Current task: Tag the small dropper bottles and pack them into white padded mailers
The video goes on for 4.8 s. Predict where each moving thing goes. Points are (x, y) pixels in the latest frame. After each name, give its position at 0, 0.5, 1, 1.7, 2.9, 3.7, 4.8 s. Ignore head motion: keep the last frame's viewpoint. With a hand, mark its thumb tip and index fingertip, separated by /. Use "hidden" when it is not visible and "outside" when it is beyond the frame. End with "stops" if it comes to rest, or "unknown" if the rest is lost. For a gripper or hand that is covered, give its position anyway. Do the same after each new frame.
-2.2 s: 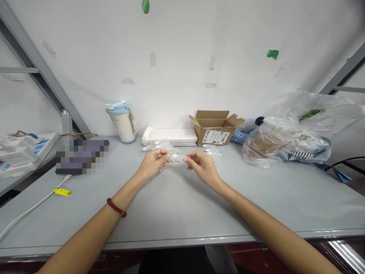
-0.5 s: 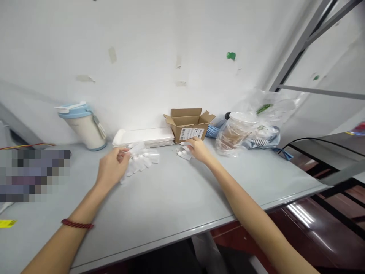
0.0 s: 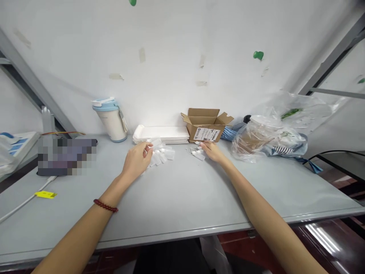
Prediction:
small clear dropper bottle with white cap: (201, 144) (189, 144) (181, 148) (176, 151) (176, 152) (174, 155) (155, 142)
left hand: (151, 149)/(153, 147) (161, 151)/(161, 147) (168, 154)/(171, 157) (165, 151)/(164, 159) (165, 151)/(162, 159) (168, 152)/(167, 160) (151, 147)/(152, 147)
right hand: (201, 144)/(200, 149) (192, 144)/(187, 144) (184, 149)/(181, 146) (181, 152)/(181, 148) (180, 152)/(180, 150) (178, 156)/(176, 153) (194, 151)/(193, 149)

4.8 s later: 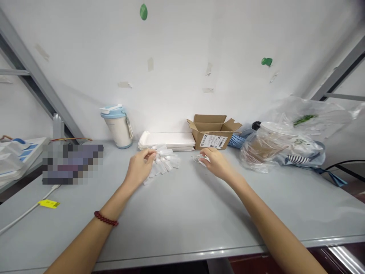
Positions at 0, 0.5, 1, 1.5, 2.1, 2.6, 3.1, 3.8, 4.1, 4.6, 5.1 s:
small clear dropper bottle with white cap: hidden (205, 160) (196, 157) (189, 159) (186, 162) stops
left hand: (157, 155)/(157, 154) (160, 159)/(162, 156) (171, 164)/(172, 162) (177, 167)/(177, 171) (174, 162)/(176, 167) stops
right hand: (201, 159)/(199, 156) (205, 167)/(205, 165) (197, 157)/(194, 159) (192, 155)/(192, 161) (190, 154)/(189, 162) stops

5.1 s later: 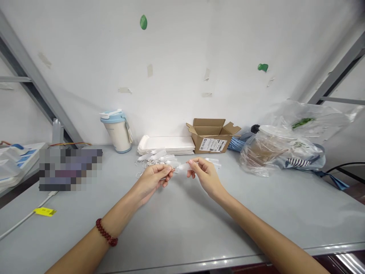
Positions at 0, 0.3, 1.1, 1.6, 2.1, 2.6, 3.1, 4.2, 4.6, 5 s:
small clear dropper bottle with white cap: (184, 167) (185, 166) (181, 171) (180, 173) (183, 173) (149, 144) (157, 154) hidden hidden hidden
small clear dropper bottle with white cap: hidden hidden hidden hidden hidden hidden (208, 162) (191, 163) (183, 169) (182, 169)
left hand: (174, 167)/(175, 174) (174, 167)/(174, 174) (173, 169)/(172, 178) (172, 169)/(171, 176) (177, 171)/(173, 180) (139, 148)/(138, 155) (142, 153)/(141, 160) (167, 167)/(169, 160) (172, 169)/(172, 174) (173, 164)/(172, 171)
right hand: (189, 160)/(188, 166) (190, 159)/(189, 166) (184, 167)/(184, 172) (182, 165)/(186, 176) (186, 161)/(190, 174) (193, 161)/(195, 163) (206, 164)/(206, 160) (191, 163)/(188, 169) (184, 164)/(188, 177) (184, 164)/(186, 177)

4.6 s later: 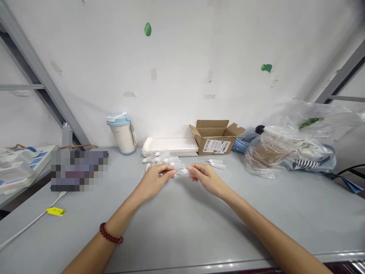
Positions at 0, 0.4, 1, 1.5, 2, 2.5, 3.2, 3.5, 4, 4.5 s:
small clear dropper bottle with white cap: (188, 171) (186, 171) (185, 173) (184, 175) (184, 174) (184, 175) (160, 158) (162, 156) (162, 156) hidden
small clear dropper bottle with white cap: (218, 162) (218, 162) (218, 162) (218, 162) (218, 162) (218, 162) (218, 162) (214, 163) (211, 163) (203, 160)
left hand: (176, 171)/(176, 176) (177, 166)/(177, 173) (177, 167)/(177, 174) (179, 170)/(178, 178) (178, 166)/(179, 173) (180, 169)/(177, 177) (148, 156)/(147, 155) (145, 156)/(145, 154) (155, 158)/(155, 156) (169, 165)/(170, 159)
right hand: (189, 166)/(193, 179) (188, 167)/(191, 179) (186, 168)/(189, 180) (185, 169)/(189, 182) (185, 168)/(189, 181) (184, 173)/(184, 180) (209, 166)/(210, 157) (212, 169)/(212, 158) (205, 165)/(206, 162) (198, 161)/(198, 158)

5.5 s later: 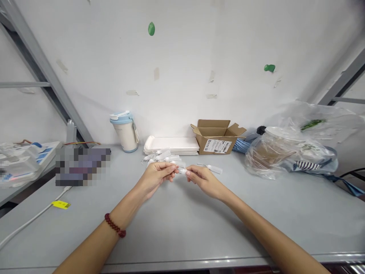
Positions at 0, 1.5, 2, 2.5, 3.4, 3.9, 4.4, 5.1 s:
small clear dropper bottle with white cap: (185, 171) (184, 175) (188, 174) (183, 171) (180, 176) (164, 156) hidden hidden
small clear dropper bottle with white cap: (215, 169) (215, 169) (215, 169) (215, 169) (215, 169) (213, 168) (209, 165) (189, 175)
left hand: (178, 167)/(179, 169) (179, 171)/(178, 169) (182, 172)/(180, 172) (180, 172)/(177, 166) (171, 161)/(170, 165) (151, 150)/(151, 153) (158, 153)/(158, 155) (178, 165)/(176, 168)
right hand: (186, 172)/(187, 180) (186, 174)/(191, 186) (185, 176)/(190, 187) (185, 171)/(186, 182) (186, 171)/(183, 178) (208, 169)/(211, 162) (205, 166)/(205, 167) (185, 174)/(184, 179)

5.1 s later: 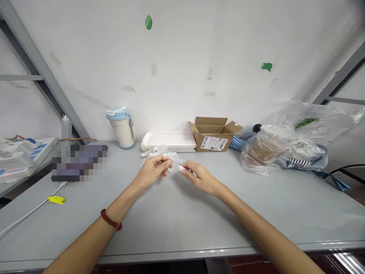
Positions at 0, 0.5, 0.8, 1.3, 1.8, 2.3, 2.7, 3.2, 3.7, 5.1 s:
small clear dropper bottle with white cap: (185, 170) (185, 171) (183, 169) (184, 171) (184, 171) (184, 171) (184, 172) (184, 177) (182, 171) (159, 153)
left hand: (174, 161)/(173, 164) (174, 160)/(173, 165) (175, 162)/(174, 170) (176, 165)/(174, 172) (176, 165)/(173, 174) (176, 166)/(175, 173) (177, 169)/(175, 176) (179, 174)/(177, 182) (175, 167)/(173, 173) (147, 149)/(147, 148)
right hand: (181, 169)/(181, 175) (181, 171)/(180, 175) (181, 170)/(180, 175) (181, 171)/(180, 177) (181, 171)/(180, 176) (182, 171)/(180, 175) (182, 173)/(180, 178) (183, 178)/(182, 183) (181, 174)/(177, 176) (184, 167)/(182, 166)

